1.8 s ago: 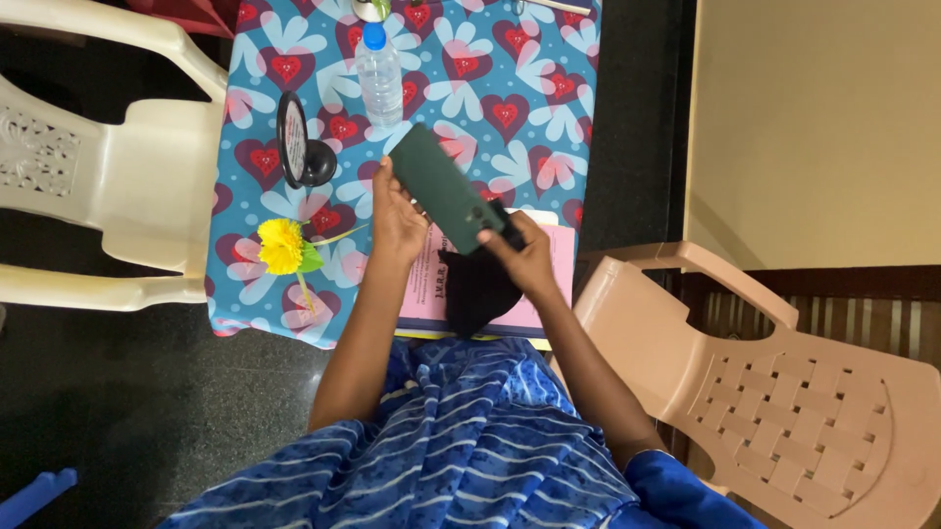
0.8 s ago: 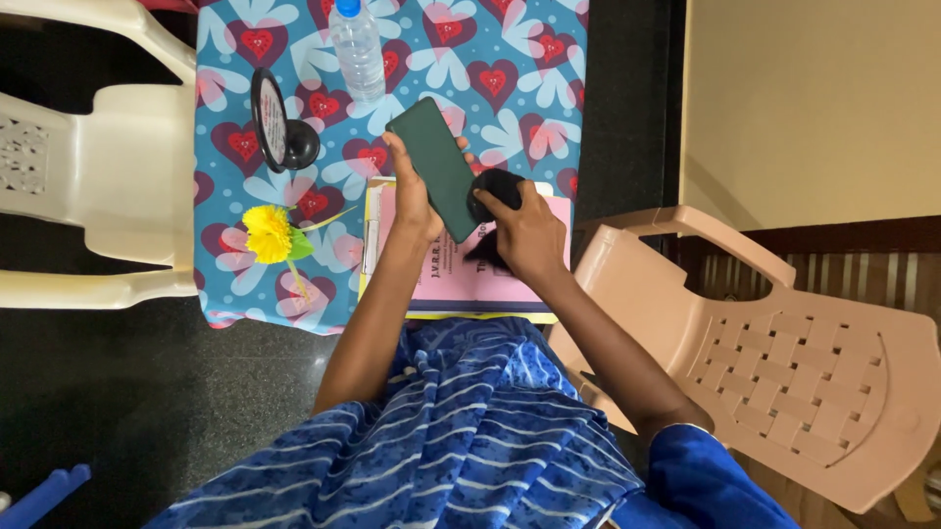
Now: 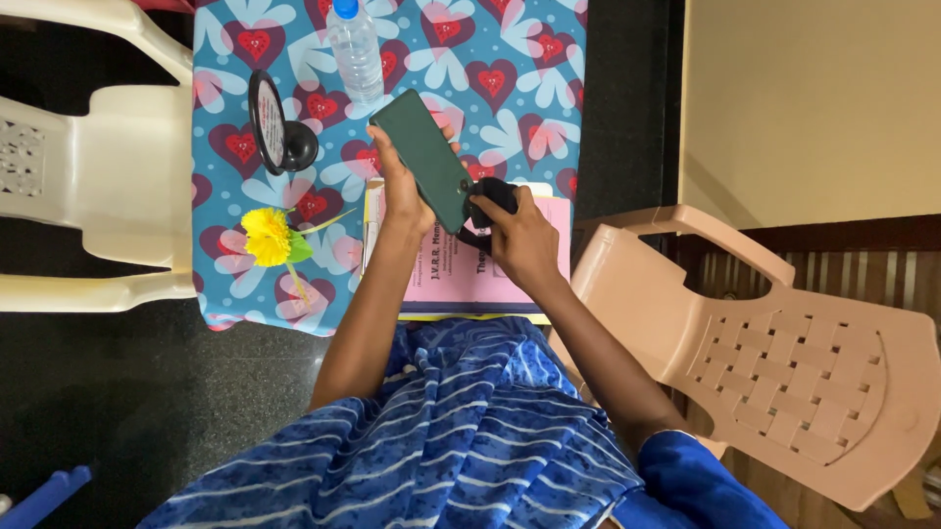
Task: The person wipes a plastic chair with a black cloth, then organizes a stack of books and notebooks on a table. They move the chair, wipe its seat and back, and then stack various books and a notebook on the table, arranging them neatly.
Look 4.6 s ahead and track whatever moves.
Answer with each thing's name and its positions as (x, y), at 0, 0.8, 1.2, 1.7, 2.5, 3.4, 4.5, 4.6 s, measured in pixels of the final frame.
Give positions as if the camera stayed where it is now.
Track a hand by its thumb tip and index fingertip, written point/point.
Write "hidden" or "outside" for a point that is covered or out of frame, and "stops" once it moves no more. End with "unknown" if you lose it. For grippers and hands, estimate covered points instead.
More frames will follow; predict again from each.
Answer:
dark green smartphone: (425, 159) (450, 198) (462, 221) (465, 214) (436, 198) (458, 261) (475, 144) (476, 145)
black cloth: (490, 207) (476, 199) (485, 182) (496, 184) (470, 205) (467, 269) stops
left hand: (366, 133)/(431, 121) (402, 170)/(465, 165) (420, 176)/(474, 162) (417, 173)/(476, 166) (415, 188)/(458, 180) (484, 228)/(486, 234) (405, 201)/(398, 193) (405, 202)/(399, 194)
right hand: (498, 227)/(476, 199) (475, 242)/(449, 200) (486, 193)/(455, 150) (497, 198)/(471, 153) (449, 226)/(441, 184) (502, 221)/(456, 206) (506, 174)/(501, 125) (506, 173)/(501, 126)

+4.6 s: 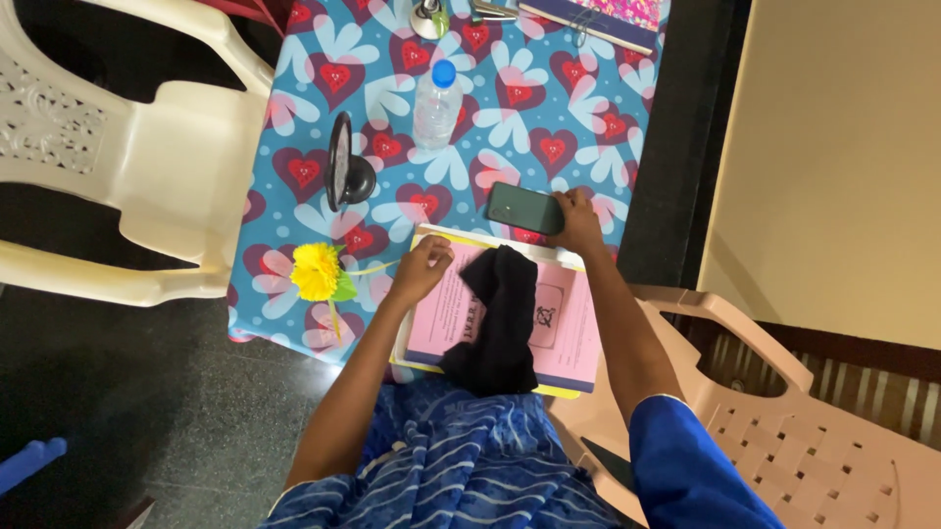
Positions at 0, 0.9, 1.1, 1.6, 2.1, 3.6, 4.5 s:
black cloth: (498, 319) (498, 319) (498, 319) (498, 319) (498, 319) (584, 345) (617, 408)
clear water bottle with blue cap: (437, 107) (437, 107) (439, 107) (394, 83) (346, 61) (329, 60) (329, 60)
left hand: (451, 256)/(445, 245) (446, 255)/(451, 241) (401, 247)/(404, 223) (298, 210)/(299, 198) (304, 191)/(304, 178) (474, 318)/(458, 276) (623, 371)/(621, 364)
right hand: (550, 239)/(553, 194) (443, 117)/(465, 58) (430, 93)/(437, 54) (382, 62)/(388, 27) (317, 37)/outside (562, 304)/(565, 290) (664, 433)/(665, 414)

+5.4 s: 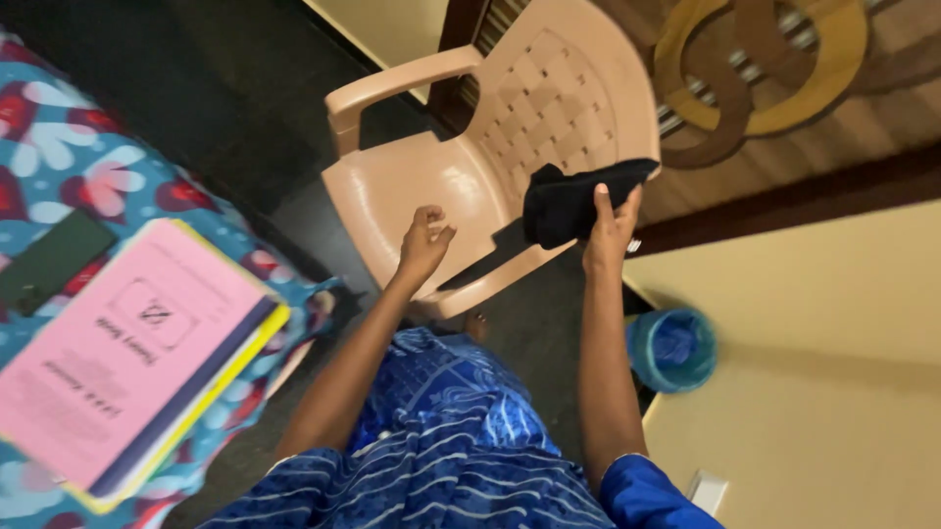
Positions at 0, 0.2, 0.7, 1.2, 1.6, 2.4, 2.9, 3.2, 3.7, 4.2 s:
black cloth: (579, 203) (625, 175) (617, 149) (600, 81) (575, 49) (501, 68) (457, 67) (401, 75) (354, 92) (374, 175)
left hand: (453, 226)/(436, 209) (490, 229)/(473, 216) (480, 276)/(458, 272) (474, 270)/(465, 287) (468, 265)/(456, 274) (428, 271)/(397, 259) (418, 264)/(370, 249) stops
right hand: (601, 188)/(629, 166) (642, 159)/(680, 143) (629, 115)/(659, 95) (597, 33)/(619, 12) (563, 3)/outside (477, 57)/(473, 36) (433, 56)/(439, 42) (384, 81)/(379, 66) (342, 119)/(316, 109) (370, 211)/(350, 198)

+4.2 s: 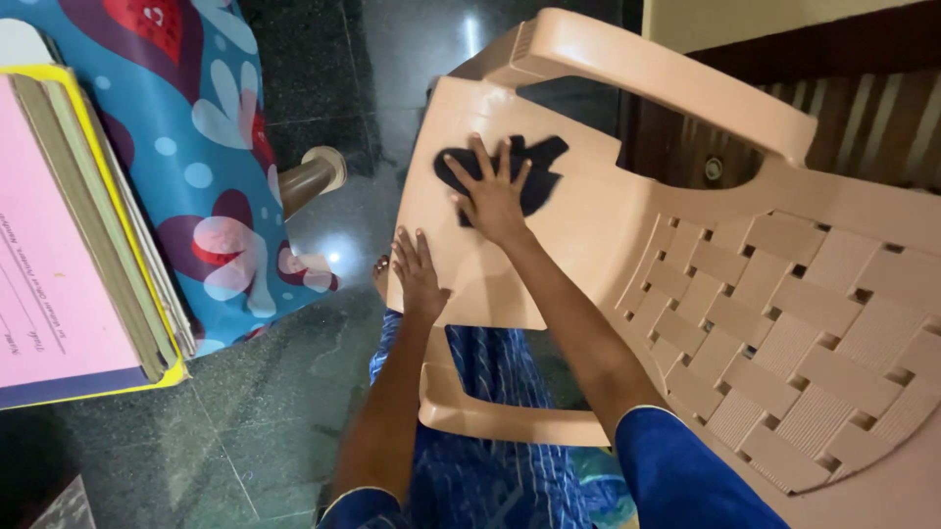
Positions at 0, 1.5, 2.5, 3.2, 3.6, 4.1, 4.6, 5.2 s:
black cloth: (503, 175) (527, 242) (569, 288) (446, 273) (435, 349) (497, 450) (612, 436) (604, 416)
left hand: (453, 292)/(417, 232) (454, 289)/(416, 230) (434, 267)/(409, 237) (423, 262)/(400, 235) (420, 278)/(415, 253) (462, 393)/(472, 372) (490, 405)/(475, 396) (492, 446)/(479, 409)
right hand: (456, 199)/(449, 159) (514, 233)/(542, 204) (556, 285)/(574, 256) (419, 285)/(411, 248) (434, 346)/(415, 330) (458, 456)/(460, 420) (595, 442)/(617, 412) (601, 437)/(606, 385)

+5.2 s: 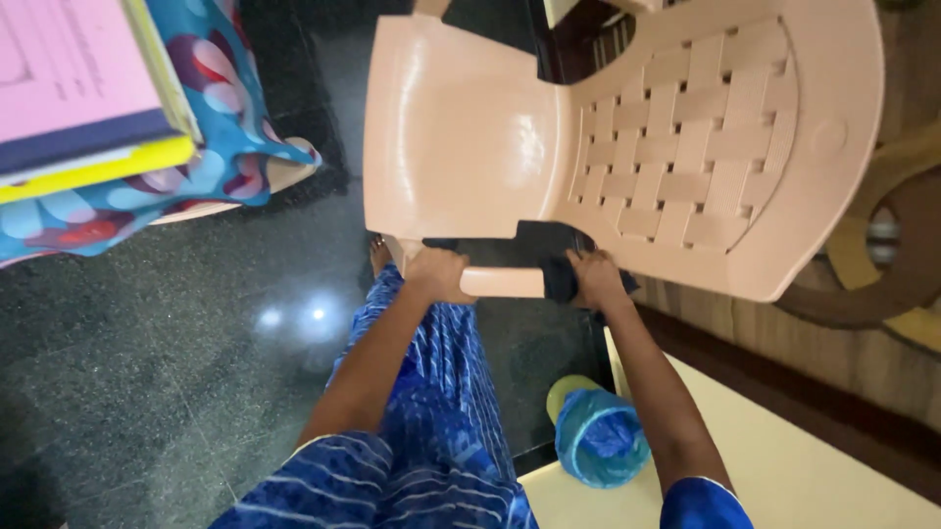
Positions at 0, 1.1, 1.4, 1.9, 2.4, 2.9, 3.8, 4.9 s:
black cloth: (575, 281) (574, 151) (579, 47) outside outside outside outside outside
peach plastic armchair: (568, 154) (564, 65) (544, 21) outside outside outside outside outside
left hand: (474, 297)/(458, 273) (425, 150)/(412, 112) (414, 68)/(393, 32) outside outside outside outside outside
right hand: (578, 303)/(570, 251) (574, 173)/(549, 107) (581, 75)/(555, 14) outside outside outside outside outside

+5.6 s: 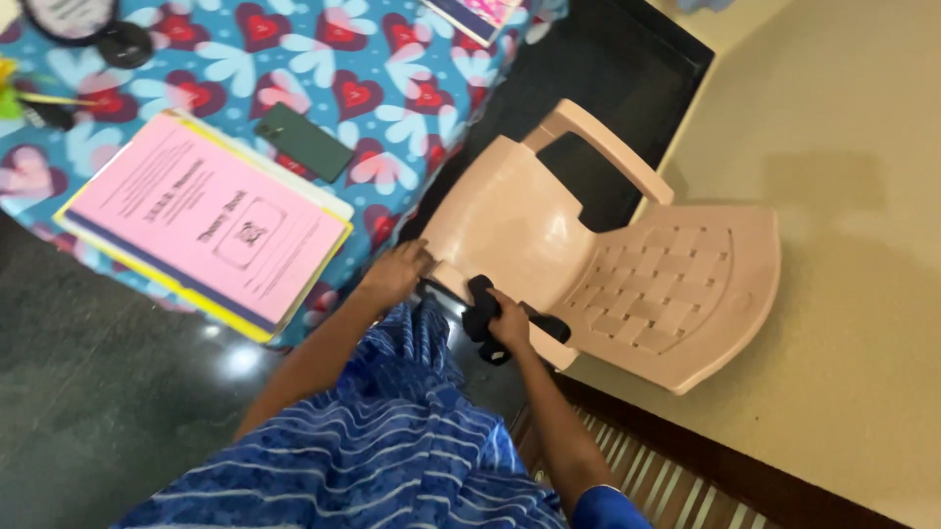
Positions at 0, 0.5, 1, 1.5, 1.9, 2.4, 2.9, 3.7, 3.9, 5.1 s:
black cloth: (498, 320) (344, 224) (163, 200) (98, 139) (121, 136) (298, 184) (168, 181) (187, 182) (284, 211) (265, 164)
left hand: (414, 273)/(427, 255) (247, 239)/(238, 217) (150, 182)/(120, 156) (99, 158)/(83, 145) (110, 165)/(95, 152) (161, 181)/(134, 152) (164, 188)/(149, 154) (154, 198)/(143, 160) (156, 199)/(144, 161) (142, 193)/(140, 159)
right hand: (493, 313)/(491, 285) (339, 230)/(367, 188) (158, 259)/(164, 211) (104, 202)/(98, 156) (133, 191)/(127, 149) (276, 220)/(299, 193) (139, 227)/(165, 200) (178, 234)/(195, 205) (253, 249)/(280, 232) (243, 210)/(269, 183)

